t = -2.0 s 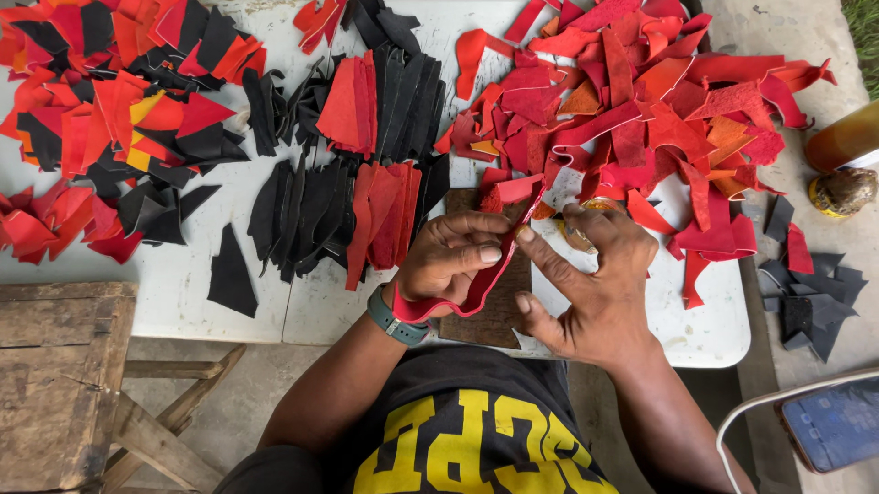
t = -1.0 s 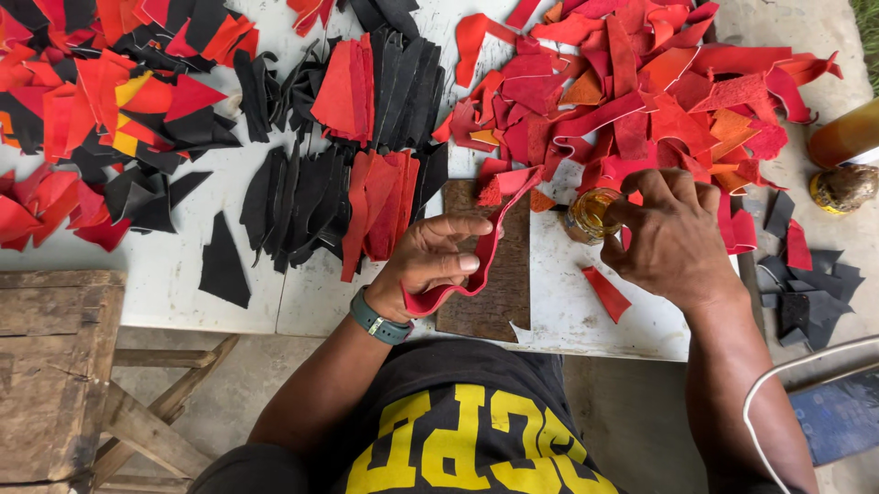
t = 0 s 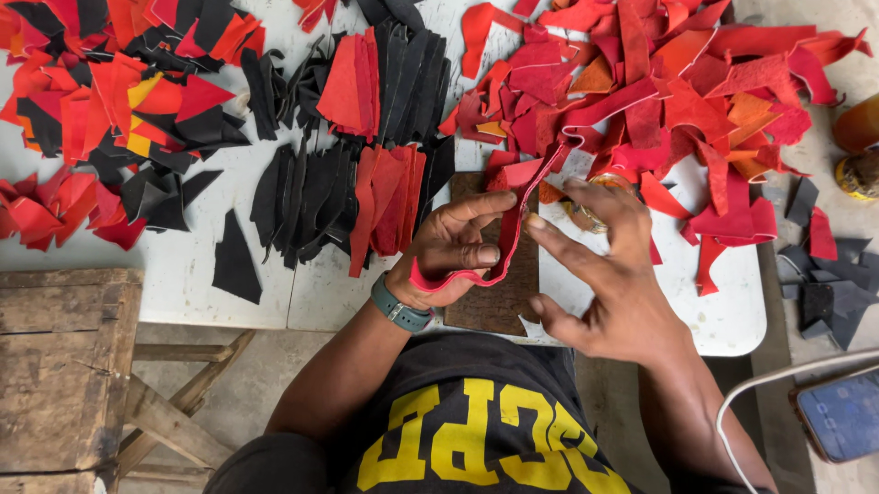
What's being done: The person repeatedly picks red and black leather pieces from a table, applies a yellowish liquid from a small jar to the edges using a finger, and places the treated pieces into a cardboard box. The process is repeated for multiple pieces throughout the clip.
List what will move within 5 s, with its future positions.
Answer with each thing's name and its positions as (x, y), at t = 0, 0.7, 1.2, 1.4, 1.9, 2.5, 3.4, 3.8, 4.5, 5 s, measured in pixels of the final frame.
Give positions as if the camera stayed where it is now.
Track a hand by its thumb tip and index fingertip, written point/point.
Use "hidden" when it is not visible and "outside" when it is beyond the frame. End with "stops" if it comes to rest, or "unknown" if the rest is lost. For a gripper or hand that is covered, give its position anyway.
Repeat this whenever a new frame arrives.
long wavy crimson leather strip: (510, 233) (508, 224) (494, 245) (486, 233) (496, 217) (498, 211) (515, 214) (512, 200) (507, 196) (499, 203)
left hand: (492, 258)/(510, 199) (490, 252)/(506, 195) (474, 269)/(481, 218) (479, 260)/(481, 218) (486, 247)/(493, 193) (491, 237)/(496, 192) (499, 242)/(509, 194) (502, 243)/(508, 176) (490, 243)/(494, 184) (492, 227)/(493, 162)
right hand: (541, 309)/(529, 244) (529, 296)/(518, 250) (600, 257)/(602, 204) (594, 251)/(587, 206) (627, 272)/(628, 223) (623, 268)/(621, 221) (555, 303)/(538, 253) (521, 287)/(568, 213) (535, 309)/(539, 249) (520, 278)/(558, 212)

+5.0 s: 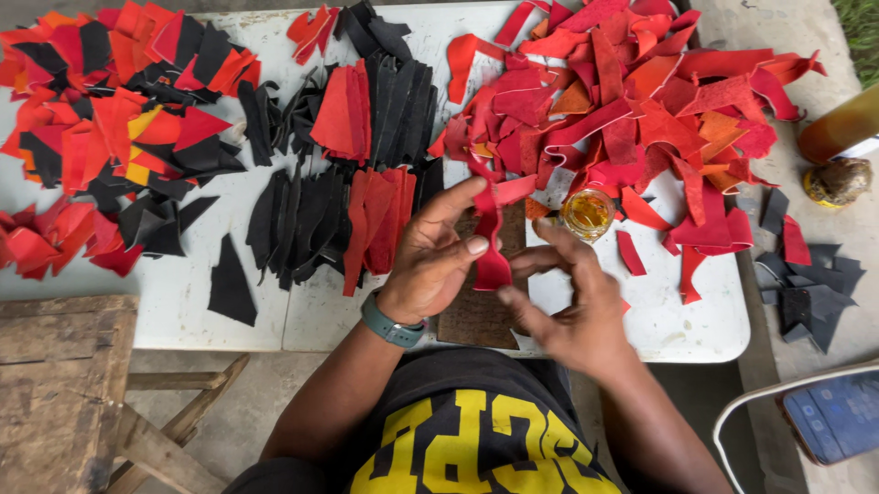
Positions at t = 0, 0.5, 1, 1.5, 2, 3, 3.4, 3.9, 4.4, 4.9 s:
long wavy crimson leather strip: (488, 220) (464, 203) (486, 211) (495, 211) (485, 209) (490, 189) (504, 199) (502, 202) (439, 205) (331, 172)
left hand: (482, 244)/(481, 181) (464, 237)/(459, 209) (475, 258)/(479, 208) (477, 255)/(483, 209) (484, 271)/(487, 194) (487, 267)/(494, 176) (490, 274)/(505, 183) (488, 276)/(506, 184) (433, 218)/(428, 188) (306, 124)/(293, 120)
right hand: (511, 292)/(545, 226) (600, 233)/(597, 213) (529, 337)/(503, 262) (522, 326)/(506, 275) (565, 333)/(509, 252) (602, 238)/(597, 211) (536, 337)/(518, 277) (535, 344)/(519, 296) (564, 313)/(570, 265) (558, 299)/(566, 252)

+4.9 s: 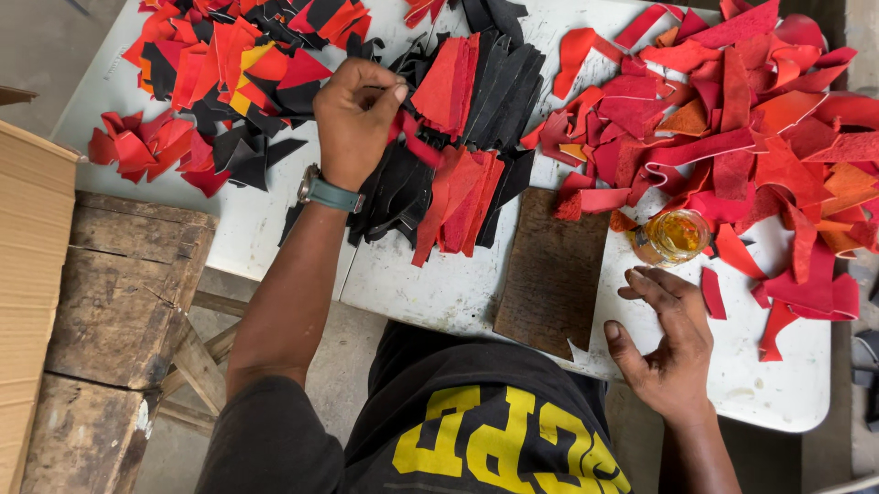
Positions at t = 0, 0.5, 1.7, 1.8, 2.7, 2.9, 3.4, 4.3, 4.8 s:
long wavy crimson leather strip: (416, 140) (407, 145) (416, 158) (408, 169) (435, 216) (426, 202) (426, 191) stops
bright red leather strip: (595, 200) (595, 200) (595, 200) (595, 200) (595, 200) (595, 200) (595, 200) (582, 186) (573, 190)
left hand: (402, 87)/(392, 80) (397, 125)/(385, 101) (399, 139)/(391, 125) (391, 144)/(386, 134) (427, 207)/(424, 172) (423, 205)/(425, 163) (408, 177)/(419, 144) (553, 194)/(569, 184) (558, 228)/(587, 161)
right hand: (612, 320)/(635, 275) (501, 228)/(537, 154) (451, 206)/(497, 117) (448, 228)/(498, 134) (407, 282)/(461, 196) (466, 324)/(518, 231) (615, 318)/(680, 259) (634, 283)/(641, 238) (675, 309)/(699, 253)

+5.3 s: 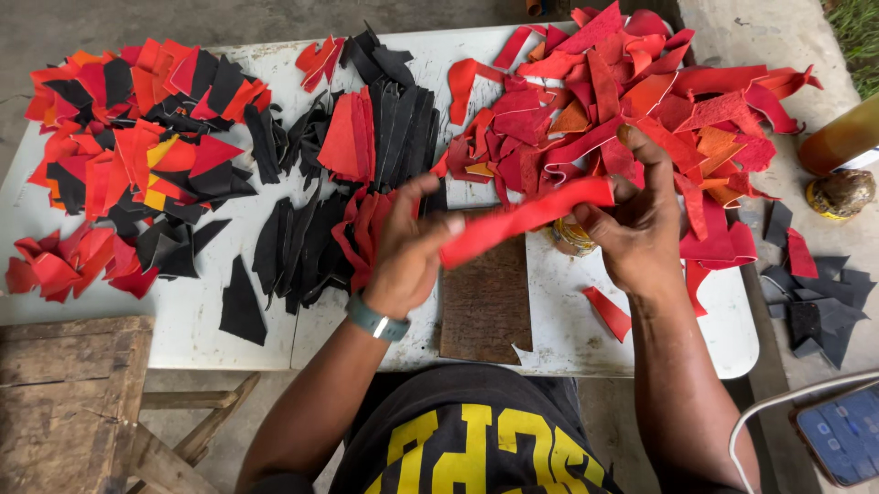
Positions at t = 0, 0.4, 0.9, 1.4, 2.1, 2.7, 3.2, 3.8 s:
bright red leather strip: (526, 220) (524, 249) (480, 265) (481, 280) (478, 260) (494, 297) (484, 276) (492, 280)
left hand: (460, 226)/(442, 180) (517, 248)/(519, 229) (478, 256)/(495, 208) (480, 281)/(508, 219) (483, 262)/(486, 226) (498, 293)/(500, 266) (487, 278)/(489, 243) (498, 268)/(513, 222)
right hand: (575, 214)/(623, 137) (537, 238)/(578, 140) (561, 304)/(560, 233) (533, 294)/(541, 223) (551, 285)/(561, 237) (588, 272)/(572, 226) (608, 285)/(604, 236) (548, 329)/(536, 252)

